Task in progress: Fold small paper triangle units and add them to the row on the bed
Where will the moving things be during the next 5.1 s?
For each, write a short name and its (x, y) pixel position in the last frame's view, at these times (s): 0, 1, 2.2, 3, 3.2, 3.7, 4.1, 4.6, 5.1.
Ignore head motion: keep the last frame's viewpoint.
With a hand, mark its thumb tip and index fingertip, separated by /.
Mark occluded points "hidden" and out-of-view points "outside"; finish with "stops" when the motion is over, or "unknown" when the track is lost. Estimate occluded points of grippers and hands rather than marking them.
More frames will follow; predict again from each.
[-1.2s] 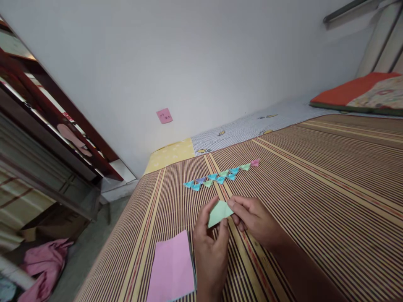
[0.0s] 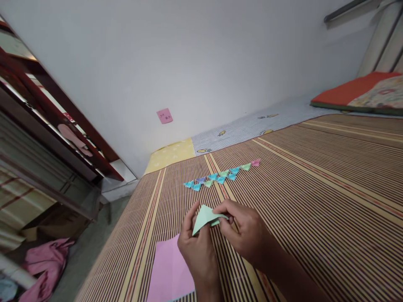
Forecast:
light green folded paper: (205, 217) (191, 231) (221, 211) (224, 212) (226, 209) (229, 218) (228, 209) (219, 216) (221, 207)
left hand: (207, 217)/(197, 204) (194, 216)/(195, 224) (216, 214)/(217, 220) (221, 212)/(220, 213) (223, 213)/(222, 215) (223, 213)/(224, 218) (229, 211)/(229, 220) (223, 213)/(222, 225) (217, 212)/(214, 213)
right hand: (224, 217)/(216, 219) (213, 236)/(204, 242) (232, 206)/(225, 200) (227, 201)/(223, 193) (231, 197)/(227, 195) (229, 199)/(231, 207) (230, 198)/(234, 205) (223, 210)/(222, 213) (226, 204)/(226, 207)

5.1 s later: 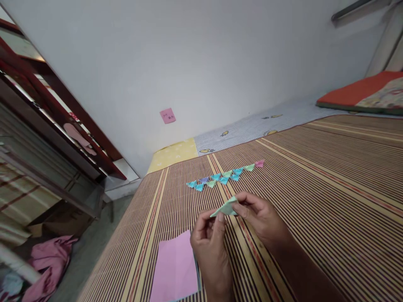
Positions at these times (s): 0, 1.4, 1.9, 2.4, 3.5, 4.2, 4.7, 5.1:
left hand: (221, 213)/(218, 213) (210, 210)/(207, 212) (212, 212)/(217, 212) (217, 213)/(221, 206) (221, 213)/(228, 215) (224, 211)/(227, 212) (235, 211)/(220, 201) (222, 214)/(220, 205)
right hand: (230, 205)/(230, 207) (226, 213)/(221, 197) (228, 210)/(221, 194) (228, 212)/(221, 191) (236, 203)/(226, 193) (240, 204)/(231, 191) (235, 204)/(224, 200) (235, 206)/(226, 206)

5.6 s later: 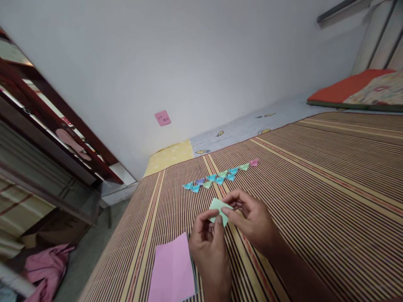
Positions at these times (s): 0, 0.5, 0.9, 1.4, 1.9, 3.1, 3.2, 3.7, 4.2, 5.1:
light green folded paper: (219, 209) (222, 215) (224, 216) (225, 216) (219, 216) (225, 217) (226, 216) (226, 218) (218, 216) (216, 221)
left hand: (220, 215)/(215, 214) (221, 212)/(225, 210) (229, 216)/(233, 219) (232, 218)/(234, 224) (215, 210)/(224, 210) (232, 215)/(234, 211) (233, 215)/(236, 213) (227, 215)/(231, 211) (223, 214)/(222, 210) (214, 213)/(212, 217)
right hand: (224, 207)/(222, 204) (225, 205)/(224, 210) (229, 205)/(229, 212) (229, 207)/(229, 214) (224, 210)/(218, 215) (227, 205)/(225, 212) (227, 203)/(226, 209) (229, 195)/(223, 203) (224, 207)/(226, 212) (225, 230)/(229, 234)

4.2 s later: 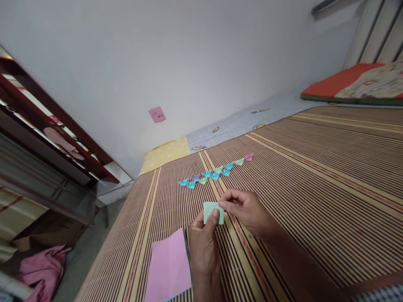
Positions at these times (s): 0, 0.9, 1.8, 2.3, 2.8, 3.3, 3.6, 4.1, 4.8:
light green folded paper: (212, 211) (211, 216) (232, 216) (215, 207) (213, 209) (216, 213) (217, 214) (216, 214) (219, 220)
left hand: (217, 209)/(217, 206) (209, 209)/(207, 212) (225, 215)/(225, 205) (211, 215)/(209, 205) (212, 215)/(207, 206) (209, 211)/(209, 212) (210, 210)/(209, 212) (211, 210)/(207, 212) (212, 211)/(211, 209)
right hand: (219, 203)/(220, 207) (220, 225)/(224, 228) (223, 196)/(228, 204) (224, 199)/(216, 193) (222, 212)/(214, 208) (218, 207)/(219, 213) (218, 206)/(222, 213) (217, 205)/(221, 211) (220, 212)/(222, 216)

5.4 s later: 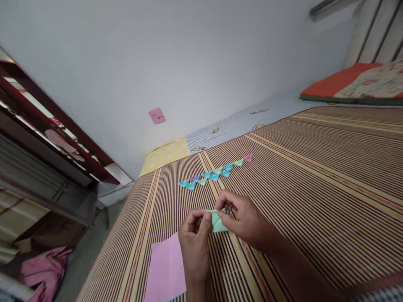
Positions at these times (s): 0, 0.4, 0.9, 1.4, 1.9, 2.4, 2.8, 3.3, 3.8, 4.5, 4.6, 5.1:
light green folded paper: (217, 221) (219, 220) (220, 218) (229, 218) (210, 202) (214, 201) (211, 207) (204, 211) (205, 205) stops
left hand: (210, 213)/(210, 216) (209, 211)/(210, 215) (210, 210)/(210, 214) (224, 216)/(221, 221) (209, 211)/(206, 214) (212, 209)/(208, 207) (205, 212)/(204, 213) (199, 214)/(198, 212) (202, 214)/(202, 208) (199, 212)/(197, 212) (200, 211)/(198, 214) (203, 211)/(198, 216)
right hand: (220, 212)/(219, 214) (219, 206)/(219, 210) (220, 202)/(226, 215) (223, 200)/(231, 215) (217, 205)/(222, 214) (216, 205)/(220, 215) (214, 211)/(220, 222) (212, 214)/(208, 208) (215, 209)/(209, 211) (211, 207)/(211, 213) (210, 207)/(211, 213) (212, 207)/(215, 213)

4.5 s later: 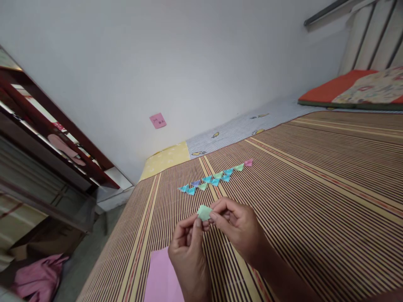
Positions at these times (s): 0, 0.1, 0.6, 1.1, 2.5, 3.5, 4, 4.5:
light green folded paper: (205, 213) (204, 213) (206, 214) (209, 215) (210, 224) (215, 217) (215, 218) (219, 224)
left hand: (200, 218)/(197, 219) (200, 218)/(198, 221) (203, 218)/(198, 223) (207, 218)/(201, 222) (203, 218)/(203, 221) (211, 220)/(211, 224) (211, 221)/(209, 222) (215, 220)/(215, 224)
right hand: (211, 214)/(212, 220) (211, 214)/(212, 220) (212, 213)/(215, 221) (211, 212)/(211, 218) (213, 220)/(216, 226) (215, 228)/(220, 233) (213, 228)/(221, 232) (220, 212)/(228, 224)

